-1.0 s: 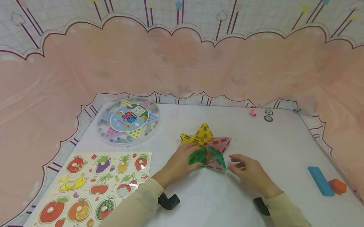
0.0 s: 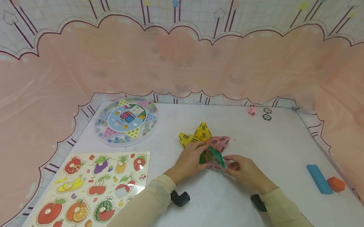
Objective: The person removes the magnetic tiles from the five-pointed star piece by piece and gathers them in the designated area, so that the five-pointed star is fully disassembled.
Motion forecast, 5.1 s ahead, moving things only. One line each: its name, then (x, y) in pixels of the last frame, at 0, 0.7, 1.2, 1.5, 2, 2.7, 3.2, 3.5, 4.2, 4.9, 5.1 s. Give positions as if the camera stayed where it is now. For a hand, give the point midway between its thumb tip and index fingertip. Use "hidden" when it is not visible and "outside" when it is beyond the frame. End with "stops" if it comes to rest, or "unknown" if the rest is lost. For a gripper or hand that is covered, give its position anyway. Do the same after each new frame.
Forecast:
teal-green triangular magnetic tile: (217, 156) (217, 156) (217, 156) (217, 156) (217, 156) (217, 156) (218, 157) (218, 157) (222, 156) (229, 159) (236, 158)
right hand: (219, 164) (219, 164) (219, 164) (220, 164) (219, 164) (219, 164) (219, 164) (221, 163) (227, 163) (237, 161) (243, 159)

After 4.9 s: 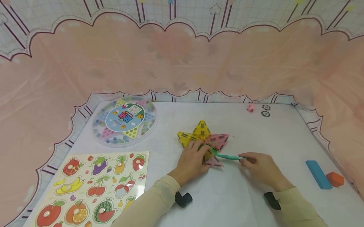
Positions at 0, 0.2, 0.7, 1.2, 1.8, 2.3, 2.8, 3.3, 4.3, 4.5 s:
teal-green triangular magnetic tile: (228, 157) (235, 156) (249, 146) (252, 141) (252, 131) (253, 128) stops
right hand: (236, 159) (242, 156) (256, 147) (259, 139) (257, 134) (259, 132) (245, 134) (220, 158) (213, 163) (212, 162)

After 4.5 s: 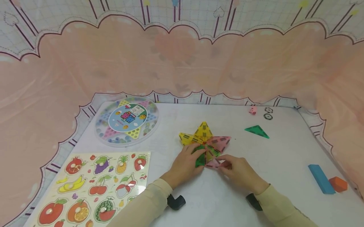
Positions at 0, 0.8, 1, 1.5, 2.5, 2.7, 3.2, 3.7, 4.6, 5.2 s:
pink triangular magnetic tile: (214, 164) (217, 164) (222, 164) (242, 155) (259, 144) (257, 143) (254, 144) stops
right hand: (214, 164) (219, 165) (225, 165) (247, 155) (263, 144) (261, 143) (257, 146) (260, 144) (236, 153) (207, 155)

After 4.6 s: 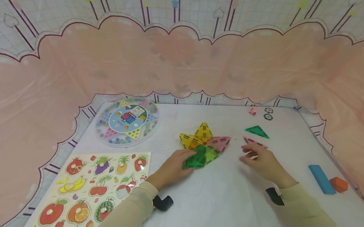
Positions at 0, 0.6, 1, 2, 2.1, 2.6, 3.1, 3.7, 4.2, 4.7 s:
right hand: (236, 153) (207, 155) (199, 155) (197, 154) (196, 155) (196, 154) (197, 156) (196, 158) stops

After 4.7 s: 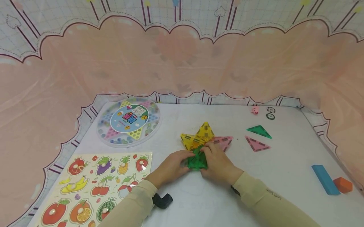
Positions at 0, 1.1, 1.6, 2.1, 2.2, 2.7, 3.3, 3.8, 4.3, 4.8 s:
green triangular magnetic tile: (199, 162) (219, 165) (253, 173) (281, 178) (283, 177) (281, 168) (279, 161) (286, 161) (292, 160) (293, 160)
right hand: (198, 160) (215, 165) (249, 171) (275, 176) (278, 175) (276, 168) (272, 166) (284, 167) (292, 165) (274, 158)

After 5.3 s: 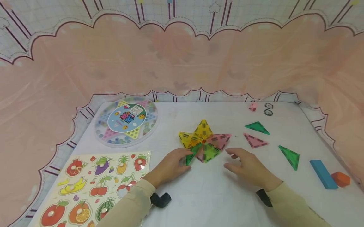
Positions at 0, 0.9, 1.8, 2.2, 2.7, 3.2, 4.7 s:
left hand: (188, 160) (184, 160) (185, 138) stops
right hand: (221, 158) (187, 157) (186, 158) (186, 157) (188, 157) (188, 158) (191, 164)

